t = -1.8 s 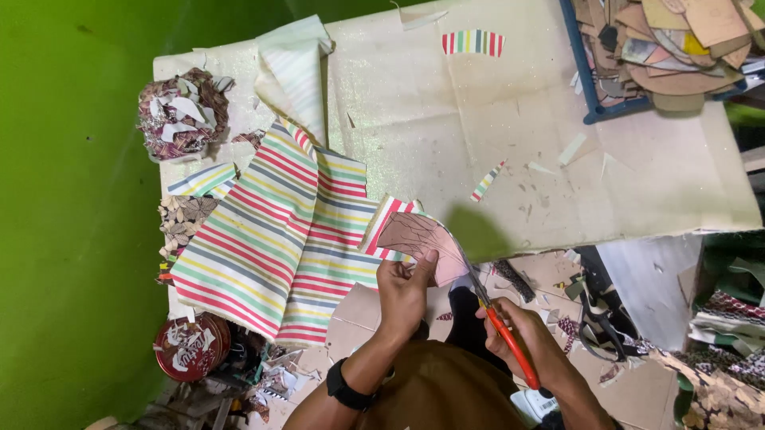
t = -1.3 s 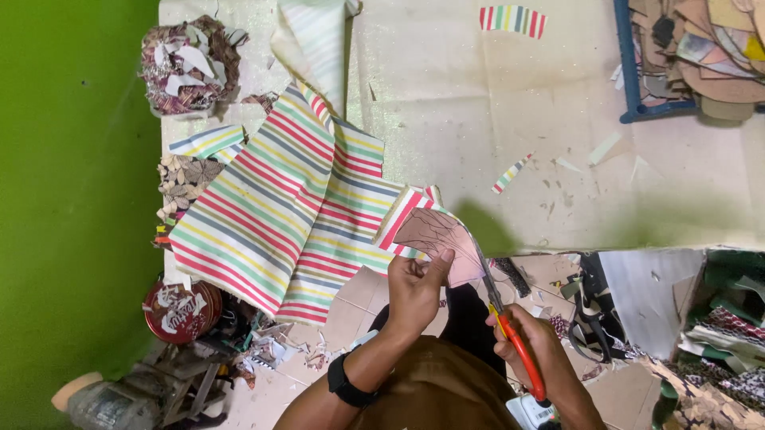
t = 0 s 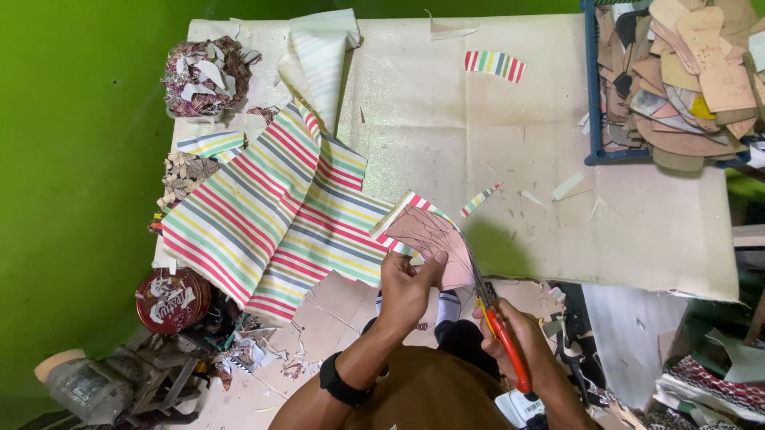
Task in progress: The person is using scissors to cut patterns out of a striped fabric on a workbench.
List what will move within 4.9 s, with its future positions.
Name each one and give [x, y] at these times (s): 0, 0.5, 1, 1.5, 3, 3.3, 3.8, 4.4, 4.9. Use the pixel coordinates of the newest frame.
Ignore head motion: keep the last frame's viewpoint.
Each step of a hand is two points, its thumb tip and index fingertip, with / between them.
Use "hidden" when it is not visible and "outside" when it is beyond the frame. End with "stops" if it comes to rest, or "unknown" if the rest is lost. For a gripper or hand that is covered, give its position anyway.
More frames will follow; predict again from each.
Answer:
scissors with orange and yellow handles: [485, 306] [513, 293] [527, 279] [533, 274] [561, 246] [555, 233] [534, 240] [526, 246] [519, 251]
pink pattern template with striped fabric piece: [424, 239] [448, 233] [463, 229] [470, 232] [480, 229] [487, 233] [484, 243] [483, 256] [478, 259]
left hand: [441, 255]/[436, 240] [466, 249]/[462, 242] [481, 245]/[476, 235] [486, 248]/[483, 237] [496, 250]/[490, 230] [505, 255]/[497, 233] [498, 260]/[499, 254] [489, 255]/[491, 252] [480, 253]/[482, 248]
right hand: [483, 342]/[479, 316] [506, 329]/[504, 305] [518, 309]/[520, 289] [526, 309]/[525, 282] [541, 277]/[536, 255] [524, 264]/[531, 242] [513, 269]/[520, 255] [512, 278]/[518, 265] [505, 283]/[511, 270]

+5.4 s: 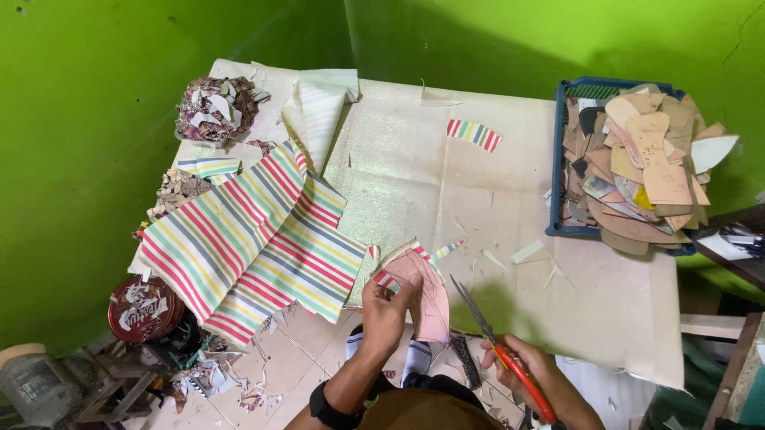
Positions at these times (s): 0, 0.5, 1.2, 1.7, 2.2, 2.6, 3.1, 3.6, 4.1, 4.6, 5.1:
scissors with orange and yellow handles: [494, 342] [480, 333] [476, 331] [479, 335] [478, 337] [477, 334] stops
pink pattern template with striped fabric piece: [420, 285] [430, 294] [433, 294] [430, 296] [431, 300] [431, 304] [434, 308] [435, 312] [435, 314] [435, 317] [436, 323]
left hand: [416, 279]/[418, 274] [431, 284]/[431, 273] [432, 285]/[431, 280] [429, 284]/[430, 275] [430, 288]/[432, 285] [432, 293]/[434, 287] [432, 297]/[431, 313] [433, 300]/[426, 320] [436, 302]/[440, 303] [435, 306]/[440, 299] [439, 309]/[442, 302]
right hand: [491, 370]/[486, 347] [478, 361]/[474, 342] [469, 356]/[471, 338] [470, 357]/[476, 347] [469, 364]/[476, 349] [466, 365]/[473, 345] [463, 366]/[471, 343] [464, 364]/[469, 345] [461, 362]/[471, 344] [461, 362]/[469, 339] [467, 368]/[473, 341]

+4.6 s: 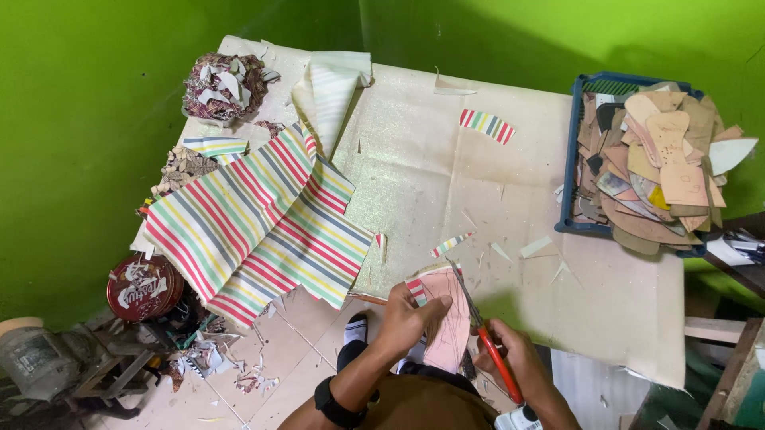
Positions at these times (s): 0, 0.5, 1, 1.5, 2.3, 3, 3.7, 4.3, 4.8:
scissors with orange and yellow handles: [482, 328] [480, 327] [481, 324] [484, 322] [482, 317] [492, 302] [445, 247] [400, 254] [415, 249]
pink pattern template with striped fabric piece: [445, 312] [446, 317] [447, 321] [449, 323] [449, 321] [445, 313] [390, 300] [347, 291] [355, 269]
left hand: [445, 300]/[451, 294] [449, 304]/[452, 297] [451, 307]/[454, 302] [455, 309]/[459, 303] [454, 308]/[457, 302] [451, 300]/[454, 288] [404, 296]/[416, 275] [357, 284]/[373, 268] [343, 260]/[354, 264]
right hand: [467, 358]/[475, 335] [473, 364]/[478, 337] [474, 360]/[476, 334] [475, 358]/[481, 334] [467, 349]/[480, 327] [498, 326]/[509, 312] [427, 274]/[439, 258] [385, 275]/[402, 257] [393, 265]/[409, 254]

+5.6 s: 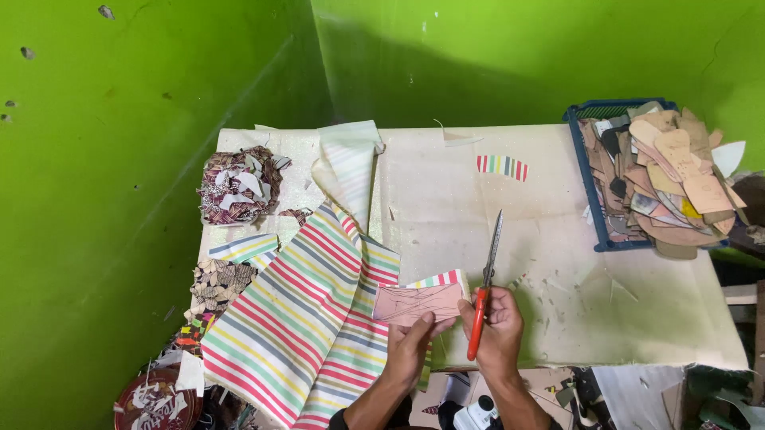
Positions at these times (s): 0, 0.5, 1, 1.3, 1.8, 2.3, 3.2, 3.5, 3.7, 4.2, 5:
scissors with orange and yellow handles: [485, 285] [475, 291] [503, 308] [541, 351] [573, 377] [580, 370] [581, 367] [578, 364] [577, 364] [579, 362] [582, 353]
pink pattern template with striped fabric piece: [421, 301] [413, 305] [430, 305] [462, 298] [519, 322] [526, 320] [528, 322] [529, 321] [530, 322] [536, 325] [537, 323]
left hand: [429, 312]/[433, 291] [432, 313]/[431, 297] [451, 308]/[444, 296] [487, 300]/[481, 290] [543, 322]/[534, 311] [550, 320]/[543, 311] [554, 322]/[535, 308] [555, 321]/[541, 309] [555, 322]/[542, 311] [561, 324]/[553, 315] [561, 324]/[552, 318]
right hand: [462, 302]/[476, 295] [453, 308]/[467, 300] [485, 322]/[488, 309] [536, 376]/[518, 341] [572, 399]/[552, 379] [588, 396]/[558, 373] [589, 392]/[573, 385] [587, 390]/[571, 380] [573, 388]/[576, 378] [573, 387]/[577, 373] [579, 381]/[572, 364]

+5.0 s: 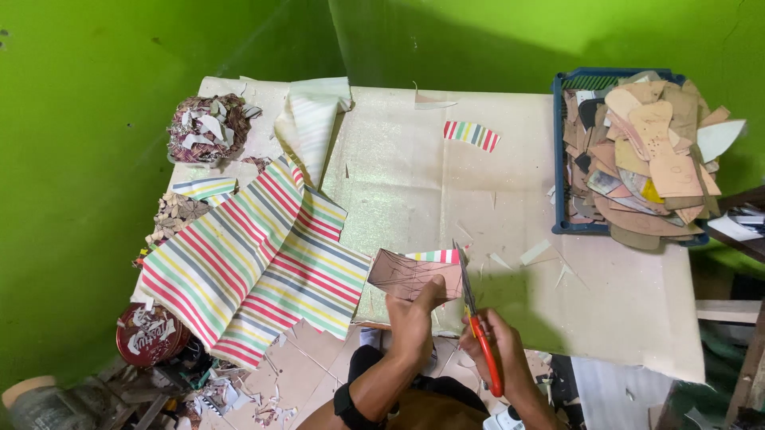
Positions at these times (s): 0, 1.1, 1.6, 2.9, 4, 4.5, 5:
scissors with orange and yellow handles: [473, 314] [484, 314] [488, 352] [473, 363] [471, 374] stops
pink pattern template with striped fabric piece: [416, 275] [409, 276] [404, 288] [418, 312] [416, 317] stops
left hand: [437, 278]/[434, 273] [427, 286]/[429, 279] [416, 307]/[415, 305] [427, 332]/[426, 334] [424, 338]/[423, 340] [427, 336]/[426, 337] [431, 338]/[428, 338]
right hand: [458, 338]/[466, 325] [473, 338]/[473, 319] [484, 385]/[482, 356] [476, 392]/[470, 377] [480, 413]/[471, 393] [481, 406]/[477, 394] [475, 402]/[472, 388]

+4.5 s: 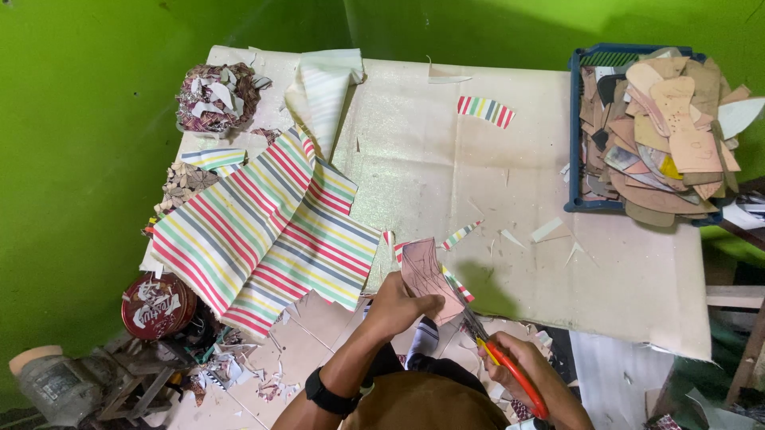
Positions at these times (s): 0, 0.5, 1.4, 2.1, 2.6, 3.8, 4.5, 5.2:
scissors with orange and yellow handles: [480, 337] [480, 335] [478, 333] [525, 325] [507, 286] [494, 300] [503, 337] [495, 335]
pink pattern template with striped fabric piece: [430, 279] [432, 283] [434, 287] [426, 272] [457, 283] [445, 284] [443, 282] [463, 291]
left hand: [439, 300]/[438, 301] [443, 301]/[440, 302] [447, 307]/[447, 300] [440, 294]/[442, 279] [473, 304]/[474, 294] [437, 271]/[443, 264] [434, 268]/[440, 264] [455, 277]/[461, 274]
right hand: [490, 367]/[484, 360] [484, 364]/[479, 354] [478, 363]/[479, 350] [511, 354]/[511, 332] [483, 307]/[494, 291] [479, 318]/[485, 304] [499, 367]/[501, 359] [490, 355]/[490, 346]

